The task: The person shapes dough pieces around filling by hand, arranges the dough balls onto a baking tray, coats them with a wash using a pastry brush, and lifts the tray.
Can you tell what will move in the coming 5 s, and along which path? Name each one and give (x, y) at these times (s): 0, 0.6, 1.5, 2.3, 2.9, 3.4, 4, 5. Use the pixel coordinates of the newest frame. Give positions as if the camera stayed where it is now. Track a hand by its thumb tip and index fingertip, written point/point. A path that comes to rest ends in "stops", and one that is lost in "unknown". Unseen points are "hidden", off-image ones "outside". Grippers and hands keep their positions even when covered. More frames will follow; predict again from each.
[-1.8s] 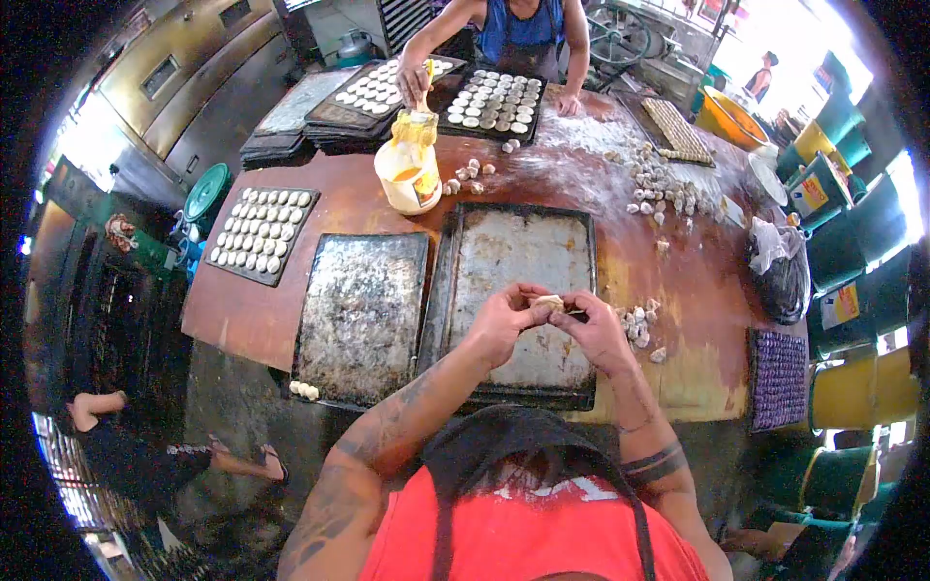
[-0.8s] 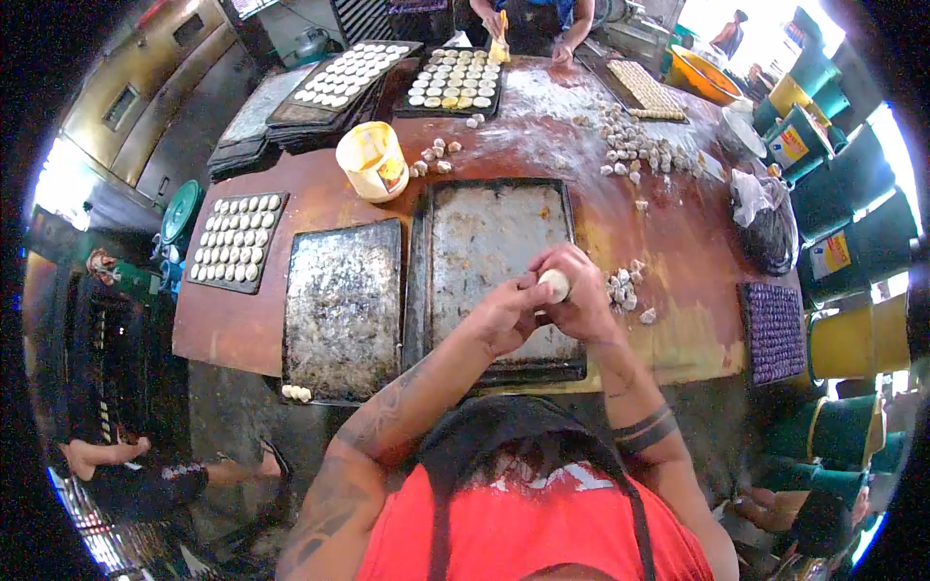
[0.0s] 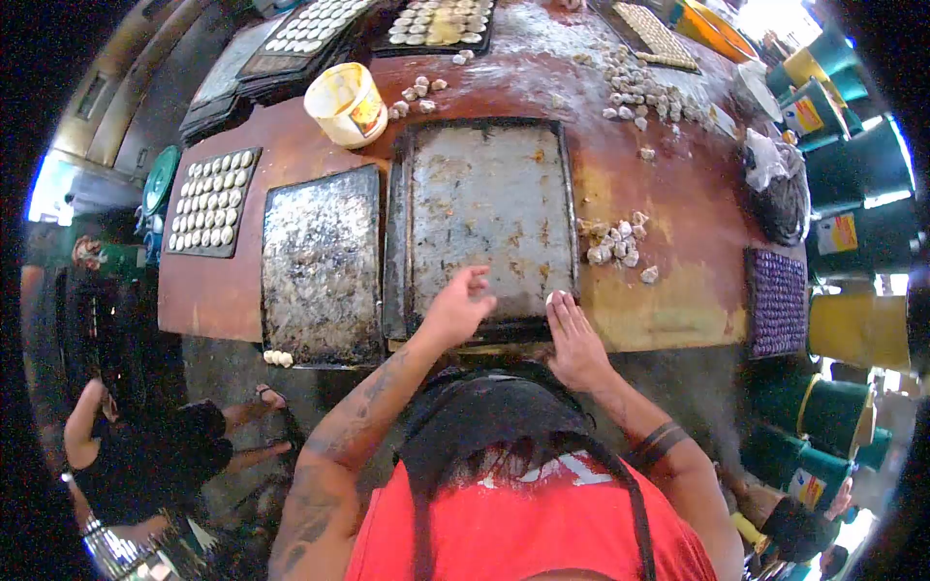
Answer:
white dough ball: (286, 360) (285, 355) (493, 231) (514, 250) (558, 272) stops
white dough ball: (278, 357) (278, 357) (278, 357) (278, 357) (278, 357) (278, 357) (378, 252) (507, 191)
left hand: (492, 303)/(486, 274) (286, 355)/(284, 350) (487, 234)/(490, 219) (515, 240)/(526, 228) (522, 285)/(507, 241) (357, 312)/(354, 307) (380, 259)/(376, 247) (505, 203)/(501, 190)
right hand: (554, 326)/(556, 304) (645, 244)/(636, 254) (500, 242)/(502, 230) (492, 261)/(495, 232) (561, 275)/(568, 256) (588, 233)/(587, 208) (509, 238)/(516, 240) (515, 210)/(514, 188)

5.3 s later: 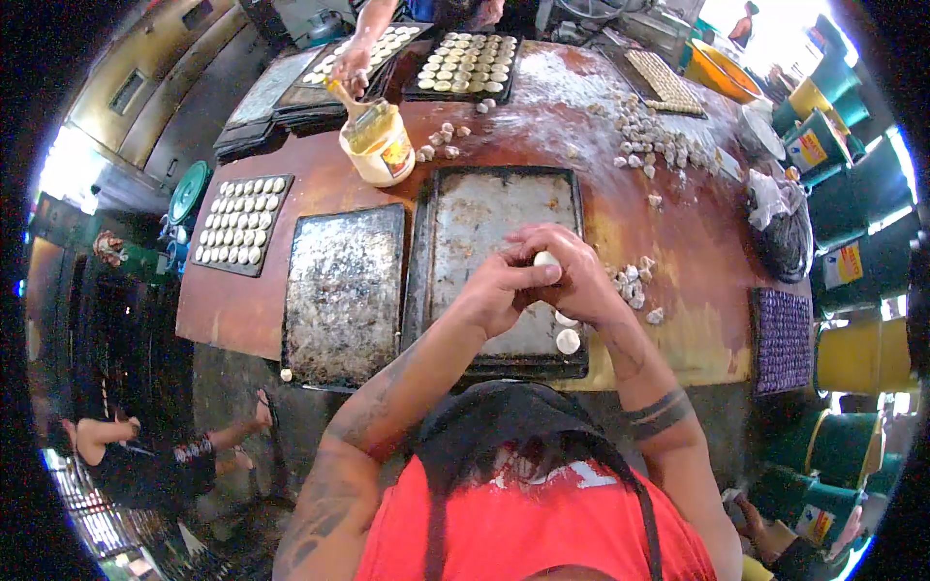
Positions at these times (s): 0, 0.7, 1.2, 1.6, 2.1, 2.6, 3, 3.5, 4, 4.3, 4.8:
white dough ball: (546, 266) (568, 286) stops
white dough ball: (286, 375) (286, 375) (286, 375) (322, 327) (506, 272) (537, 244) (542, 269) (553, 261) (557, 270) stops
left hand: (546, 263)/(550, 253) (522, 306)/(509, 275) (340, 343)/(337, 339) (330, 331)/(328, 326) (503, 274)/(504, 266) (527, 254)/(523, 237) (542, 262)/(545, 249) (541, 294)/(525, 256) (447, 367)/(440, 355) (357, 391)/(342, 393) (314, 391)/(308, 385)
right hand: (528, 279)/(530, 253) (569, 292)/(575, 272) (613, 275)/(611, 263) (577, 281)/(574, 285) (509, 286)/(513, 262) (545, 244)/(547, 233) (525, 284)/(525, 252) (558, 262)/(558, 253) (557, 278)/(563, 253) (562, 266)/(558, 267) (409, 399)/(411, 385)

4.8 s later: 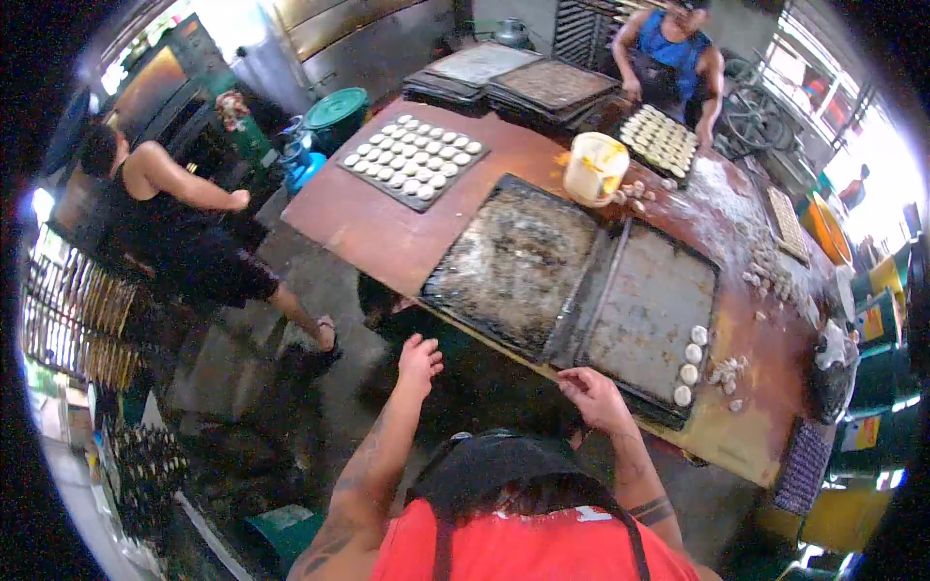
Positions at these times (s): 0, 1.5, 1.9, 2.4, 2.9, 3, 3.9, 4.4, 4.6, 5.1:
yellow-handled pastry brush: (607, 157) (607, 157) (607, 157) (607, 157) (568, 157) (562, 150) (576, 135) (591, 138) (586, 136) (585, 154)
left hand: (432, 344)/(420, 336) (297, 269)/(298, 265) (339, 161)/(337, 152) (350, 151)/(348, 153) (323, 215)/(324, 196) (322, 218)/(324, 198) (323, 220)/(324, 198) (327, 215)/(326, 195) stops
right hand: (563, 387)/(564, 377) (423, 218)/(441, 202) (350, 250)/(359, 241) (500, 182)/(517, 175) (552, 158)/(560, 160) (555, 140)/(563, 145) (563, 117)/(572, 123) (575, 123)/(581, 128) (570, 123)/(577, 125) (572, 133)/(586, 139)

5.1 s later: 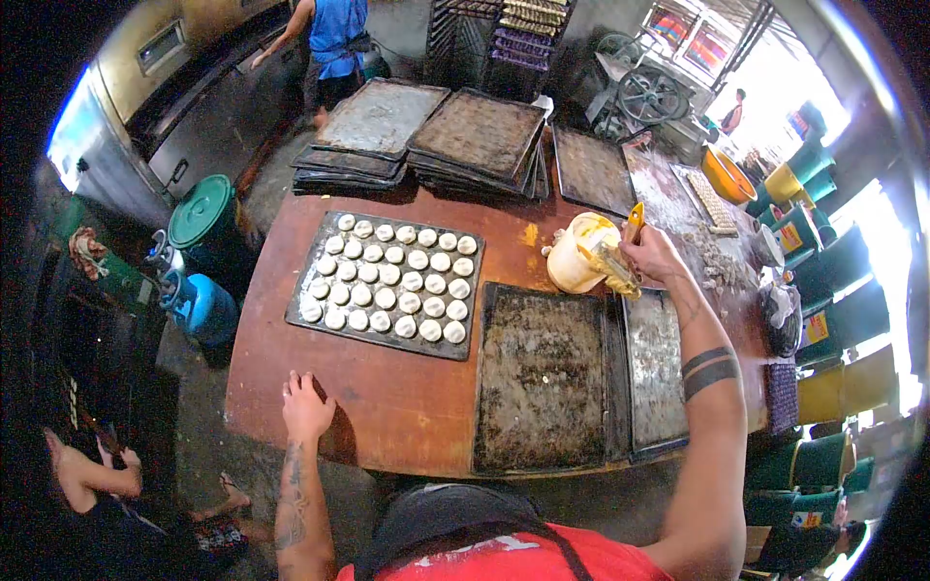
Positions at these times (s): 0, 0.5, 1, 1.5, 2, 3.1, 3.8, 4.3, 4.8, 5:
yellow-handled pastry brush: (620, 251) (625, 249) (418, 228) (474, 230) (405, 210) (404, 220) (378, 327) (437, 322) (418, 243) (343, 261)
right hand: (624, 243)/(629, 241) (629, 241)/(635, 241) (413, 233)/(422, 247) (459, 215)/(473, 215) (400, 202)/(410, 208) (384, 229)/(394, 234) (386, 332)/(386, 322) (447, 324)/(448, 318) (418, 246)/(419, 243) (343, 270)/(340, 262)

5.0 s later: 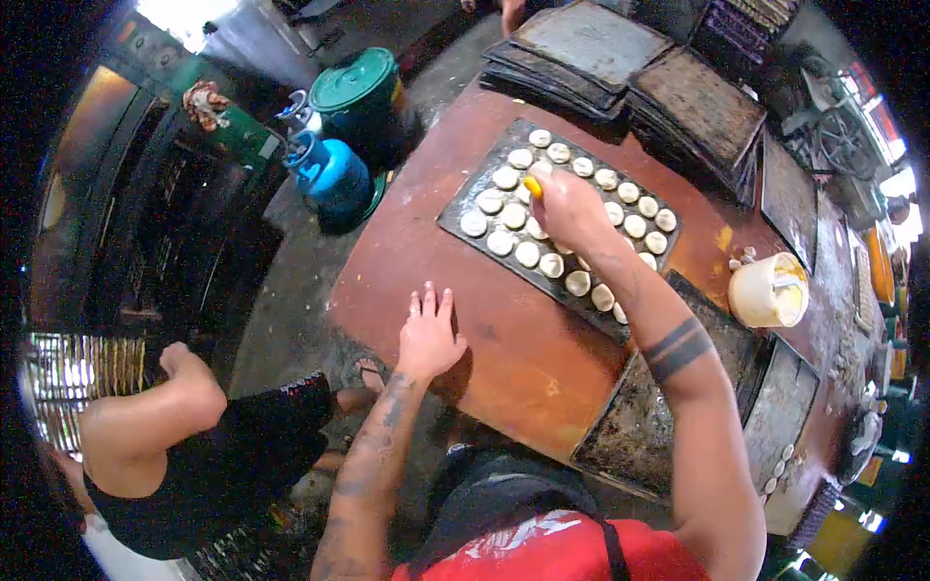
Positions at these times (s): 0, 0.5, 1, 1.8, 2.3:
yellow-handled pastry brush: (536, 184) (512, 216) (825, 312) (787, 287) (787, 287)
baking tray of dough rounds: (564, 224) (564, 224) (564, 224) (573, 221) (583, 221)
left hand: (458, 337)/(445, 291) (457, 336)/(444, 290) (454, 337)/(444, 291) (463, 221)/(446, 206) (461, 198)/(465, 201)
right hand: (537, 198)/(535, 187) (510, 219)/(518, 223) (819, 314)/(820, 314) (632, 323)/(650, 313) (660, 313)/(653, 311)

